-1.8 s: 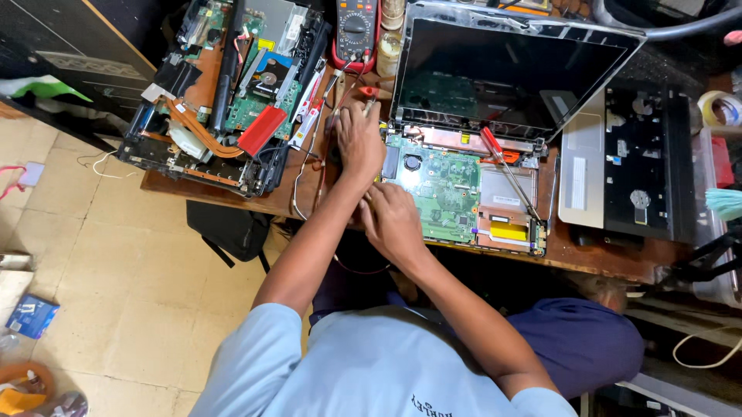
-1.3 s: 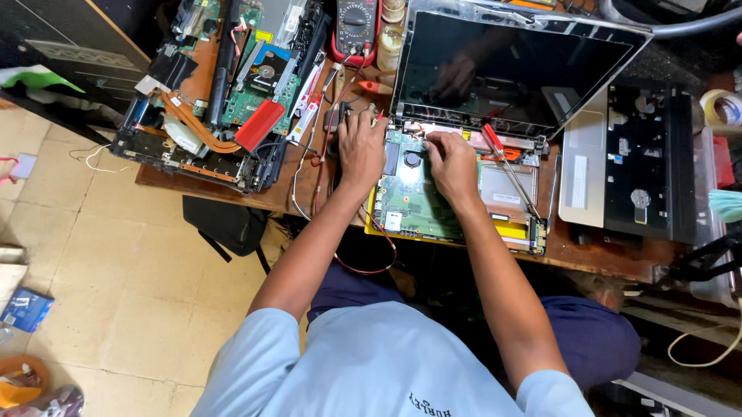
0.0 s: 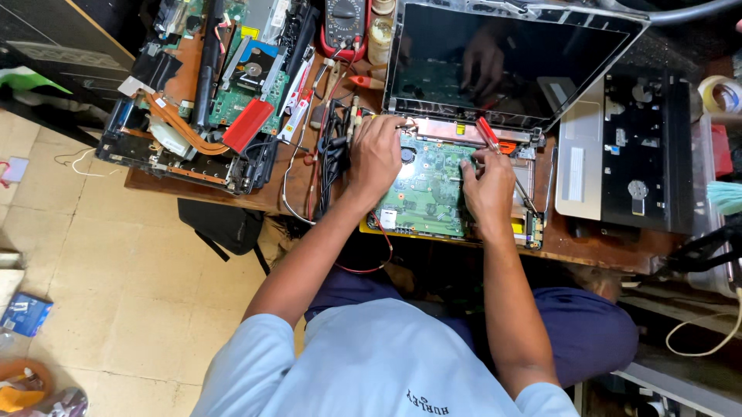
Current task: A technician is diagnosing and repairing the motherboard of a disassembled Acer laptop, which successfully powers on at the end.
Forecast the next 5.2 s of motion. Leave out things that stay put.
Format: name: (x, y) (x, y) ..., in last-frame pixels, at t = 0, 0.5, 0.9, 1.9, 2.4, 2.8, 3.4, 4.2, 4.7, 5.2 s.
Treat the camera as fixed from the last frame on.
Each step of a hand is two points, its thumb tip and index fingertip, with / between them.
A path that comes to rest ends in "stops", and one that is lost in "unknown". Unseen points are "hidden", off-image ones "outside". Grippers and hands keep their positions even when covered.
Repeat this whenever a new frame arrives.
left hand: (395, 132)/(404, 125) (399, 135)/(406, 131) (415, 131)/(408, 129) (405, 115)/(398, 117) (417, 128)/(405, 126) (413, 129)/(414, 129) (410, 127)/(417, 130) (404, 131)/(408, 137) stops
right hand: (464, 165)/(474, 157) (464, 164)/(480, 155) (472, 160)/(481, 153) (470, 168)/(484, 150) (470, 168)/(482, 148) (473, 161)/(479, 155) (419, 131)/(419, 130) (412, 134)/(413, 128) (412, 136)/(412, 129) (414, 150)/(411, 134)

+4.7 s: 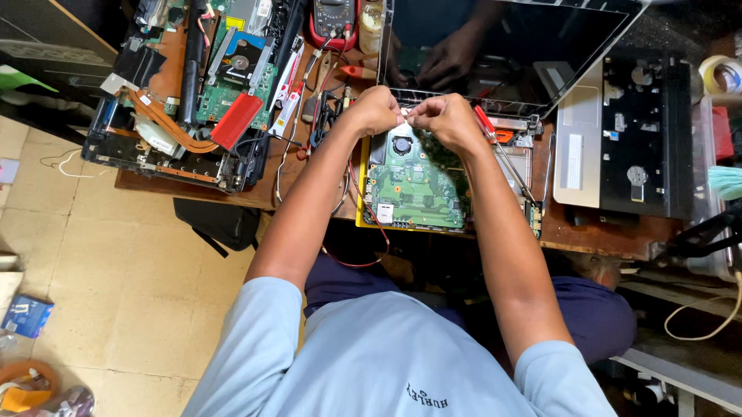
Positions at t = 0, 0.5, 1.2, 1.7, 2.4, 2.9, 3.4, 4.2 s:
left hand: (398, 120)/(401, 124) (400, 121)/(400, 125) (401, 123)/(403, 121) (401, 122)/(404, 121) (406, 160)/(396, 136) (419, 175)/(405, 144) (416, 176)/(404, 145) (354, 130)/(355, 115)
right hand: (407, 124)/(407, 117) (409, 139)/(406, 122) (407, 138)/(406, 124) (406, 137)/(405, 125) (476, 147)/(482, 149) (455, 154)/(468, 135) (419, 177)/(438, 149) (419, 177)/(438, 150)

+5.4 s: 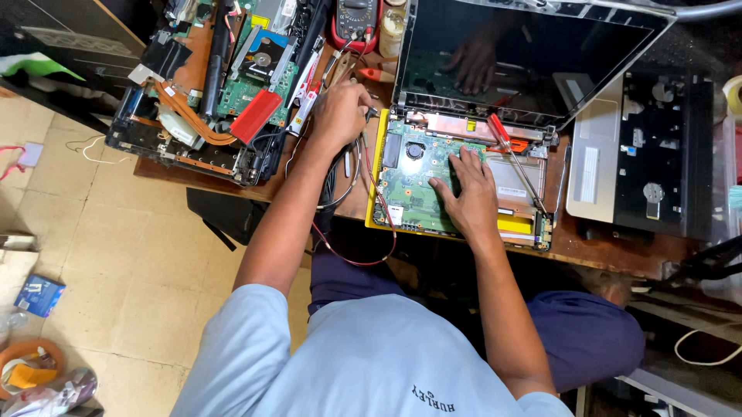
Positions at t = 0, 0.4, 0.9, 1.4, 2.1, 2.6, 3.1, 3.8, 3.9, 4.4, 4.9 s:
red and white test leads: (336, 185) (339, 185) (346, 201) (347, 201) (331, 197) (318, 193) (300, 175) stops
black multi-plug power cable bundle: (337, 145) (338, 144) (342, 129) (343, 129) (339, 127) (333, 129) (338, 131) (338, 129) (337, 129) (339, 131) (342, 126)
left hand: (365, 108)/(370, 108) (362, 120)/(347, 104) (383, 145)/(380, 153) (366, 123)/(356, 113) (378, 116)/(371, 112) (377, 115)/(376, 115) (380, 118)/(376, 117) (392, 123)/(382, 118) (393, 123)/(382, 117) stops
right hand: (430, 181)/(450, 156) (394, 192)/(410, 186) (377, 191)/(383, 185) (382, 193)/(384, 188) (347, 197)/(354, 194) (384, 189)/(383, 171) (454, 174)/(472, 159) (441, 171)/(460, 155) (441, 169)/(459, 155) (442, 171)/(459, 155) (507, 161)/(491, 153)

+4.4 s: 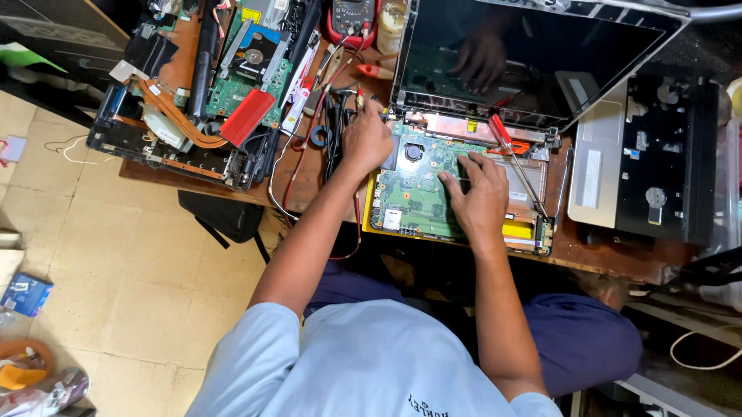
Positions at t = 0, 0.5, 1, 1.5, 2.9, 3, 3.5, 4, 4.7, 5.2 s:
left hand: (392, 124)/(382, 112) (395, 125)/(385, 114) (396, 122)/(385, 115) (393, 122)/(386, 114) (394, 125)/(386, 115) (394, 125)/(386, 114) (378, 123)/(385, 112) stops
right hand: (442, 175)/(460, 158) (510, 166)/(493, 157) (500, 166)/(487, 161) (497, 170)/(487, 163) (494, 171)/(486, 164) (494, 171)/(486, 164) (498, 171)/(486, 163) stops

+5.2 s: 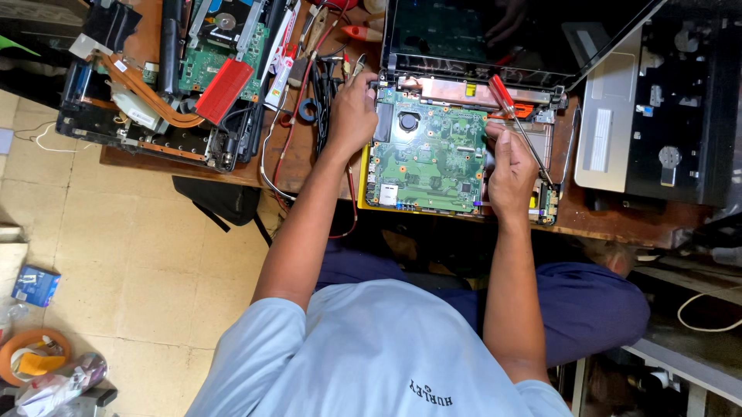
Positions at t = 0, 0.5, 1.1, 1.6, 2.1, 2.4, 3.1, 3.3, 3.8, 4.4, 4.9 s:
left hand: (369, 92)/(376, 78) (369, 92)/(376, 77) (369, 92)/(376, 78) (373, 80)/(377, 87) (370, 81)/(372, 79) (368, 76)/(368, 70) (390, 92)/(394, 68) (387, 95)/(399, 84) (384, 104)/(395, 90) stops
right hand: (505, 135)/(485, 129) (505, 135)/(485, 129) (504, 135)/(486, 129) (505, 135)/(485, 131) (506, 135)/(486, 130) (482, 129)/(480, 120) (414, 91)/(408, 86) (411, 95)/(406, 92) (414, 87)/(413, 93) (408, 101)/(410, 95) (405, 104)/(403, 98)

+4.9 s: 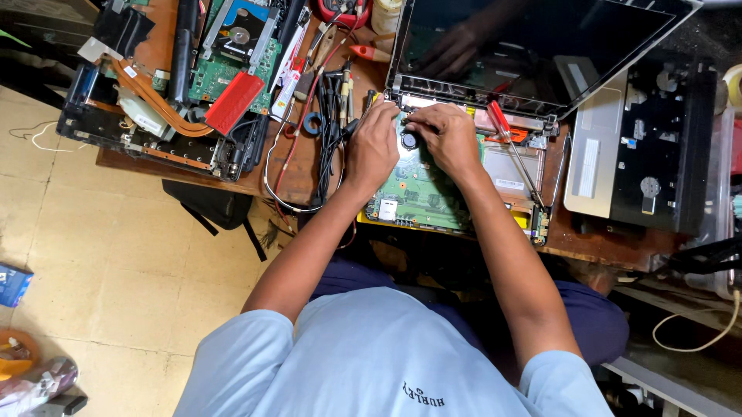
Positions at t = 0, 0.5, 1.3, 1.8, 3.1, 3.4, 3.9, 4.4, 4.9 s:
left hand: (389, 123)/(400, 112) (390, 123)/(399, 117) (391, 127)/(402, 122) (390, 128)/(404, 114) (397, 144)/(406, 131) (393, 142)/(406, 136) (397, 140)/(403, 134) stops
right hand: (409, 124)/(407, 118) (411, 124)/(405, 122) (429, 133)/(414, 125) (421, 132)/(412, 128) (411, 124)/(407, 110) (426, 122)/(411, 114) (418, 121)/(409, 110) (406, 121)/(410, 110) (414, 124)/(409, 111)

